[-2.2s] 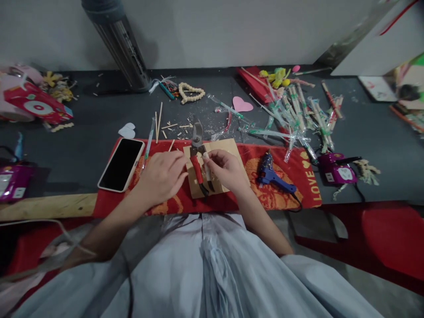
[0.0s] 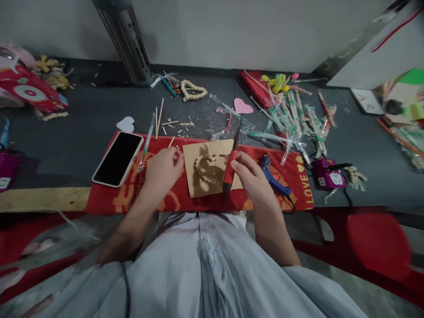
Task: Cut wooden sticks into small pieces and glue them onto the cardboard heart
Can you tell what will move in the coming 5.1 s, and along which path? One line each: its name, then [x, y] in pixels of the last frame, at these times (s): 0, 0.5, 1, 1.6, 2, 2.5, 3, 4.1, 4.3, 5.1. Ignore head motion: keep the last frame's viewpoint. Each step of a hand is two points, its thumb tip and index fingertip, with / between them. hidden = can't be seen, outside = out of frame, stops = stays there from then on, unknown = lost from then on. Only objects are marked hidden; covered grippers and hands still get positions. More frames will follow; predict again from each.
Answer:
red-handled shears: [233, 156] [245, 160] [261, 157] [263, 143] [267, 140] [270, 144] [279, 139] [281, 150] [287, 153] [299, 181]
left hand: [181, 156]/[180, 158] [173, 149]/[171, 147] [174, 157]/[172, 151] [201, 147]/[202, 146] [215, 138]/[213, 141] [217, 137]/[214, 141] [217, 140]/[217, 143] [219, 139]/[215, 140] [213, 122]/[211, 119] [195, 149]/[191, 148]
right hand: [230, 162]/[227, 161] [244, 167]/[239, 165] [260, 162]/[256, 162] [261, 144]/[260, 146] [265, 144]/[262, 146] [268, 147]/[265, 147] [279, 147]/[273, 148] [282, 162]/[277, 161] [287, 165]/[282, 165] [298, 190]/[293, 186]

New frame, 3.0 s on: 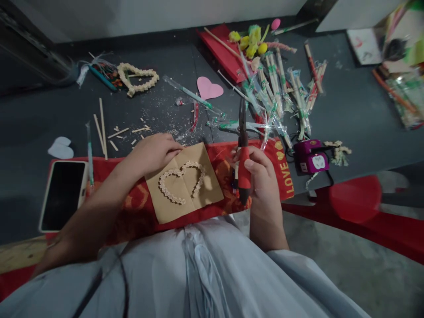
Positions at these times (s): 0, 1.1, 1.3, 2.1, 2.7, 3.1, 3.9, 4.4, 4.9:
red-handled shears: [243, 149] [245, 166] [252, 169] [271, 192] [280, 181] [264, 192] [224, 190] [219, 190] [223, 188]
left hand: [179, 151]/[183, 150] [181, 149]/[179, 147] [166, 131]/[166, 124] [153, 169]/[153, 163] [151, 167]/[152, 157] [181, 149]/[185, 148] [154, 124]/[155, 124] [132, 135]/[135, 131] unknown
right hand: [243, 161]/[237, 161] [246, 183]/[242, 179] [252, 186]/[247, 185] [270, 202]/[264, 199] [276, 189]/[272, 186] [266, 205]/[257, 202] [227, 204]/[224, 203] [219, 200]/[219, 201] [225, 203]/[221, 202]

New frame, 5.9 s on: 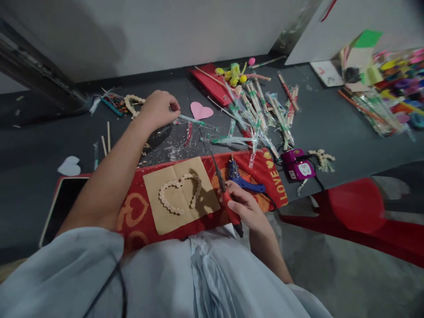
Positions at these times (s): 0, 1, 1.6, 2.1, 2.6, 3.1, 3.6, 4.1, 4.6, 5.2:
red-handled shears: [224, 191] [222, 197] [217, 198] [209, 198] [201, 193] [193, 193] [170, 199] [167, 201] [164, 200] [169, 195]
short wooden stick: [141, 148] [141, 148] [141, 148] [141, 148] [141, 151] [135, 147] [138, 170] [143, 173] [138, 172] [143, 176]
left hand: [179, 114]/[178, 113] [187, 130]/[188, 131] [146, 136]/[146, 136] [129, 147]/[133, 145] [133, 152]/[136, 150] [137, 150]/[137, 149] [140, 177]/[139, 169] [142, 179]/[141, 173] [142, 178]/[141, 173] [135, 177]/[141, 174]
right hand: [225, 202]/[224, 202] [224, 209]/[223, 209] [218, 209]/[218, 210] [211, 211]/[212, 212] [205, 206]/[198, 204] [198, 207]/[194, 208] [177, 222]/[175, 217] [173, 222]/[173, 218] [171, 221]/[171, 217] [176, 213]/[175, 211]

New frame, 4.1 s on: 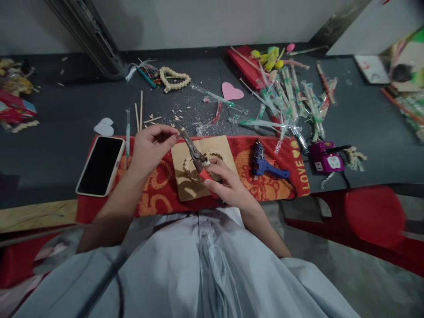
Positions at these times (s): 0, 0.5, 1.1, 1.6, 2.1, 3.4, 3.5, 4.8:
red-handled shears: [199, 163] [197, 160] [203, 156] [209, 143] [208, 153] [204, 174] [206, 173] [208, 168]
short wooden stick: [180, 132] [175, 130] [183, 132] [191, 117] hidden [175, 157] [172, 157] [176, 145]
left hand: [178, 137]/[176, 133] [178, 137]/[176, 134] [171, 135]/[174, 136] [218, 144]/[216, 142] [216, 149]/[212, 141] [177, 164]/[183, 167] [168, 160]/[173, 161] [171, 153]/[173, 149]
right hand: [203, 181]/[202, 179] [202, 179]/[200, 178] [208, 172]/[205, 173] [215, 158]/[211, 159] unknown

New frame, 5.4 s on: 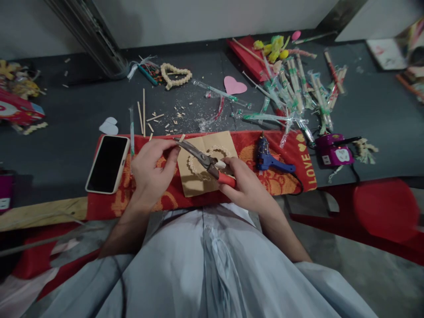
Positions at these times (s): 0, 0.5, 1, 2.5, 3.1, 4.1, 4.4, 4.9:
red-handled shears: [210, 165] [212, 166] [212, 166] [212, 167] [212, 168] [214, 169] stops
short wooden stick: [181, 140] [182, 140] [182, 141] [182, 148] [185, 149] [187, 151] [187, 151] [186, 158]
left hand: [176, 150]/[179, 146] [176, 150]/[180, 144] [175, 151]/[179, 143] [183, 154]/[187, 151] [189, 156]/[189, 153] [188, 161]/[188, 171] stops
right hand: [221, 184]/[218, 167] [220, 183]/[217, 167] [219, 183]/[216, 169] [221, 184]/[221, 173] [224, 184]/[226, 174] [227, 184]/[227, 173] [227, 183]/[228, 171] [229, 184]/[226, 168]

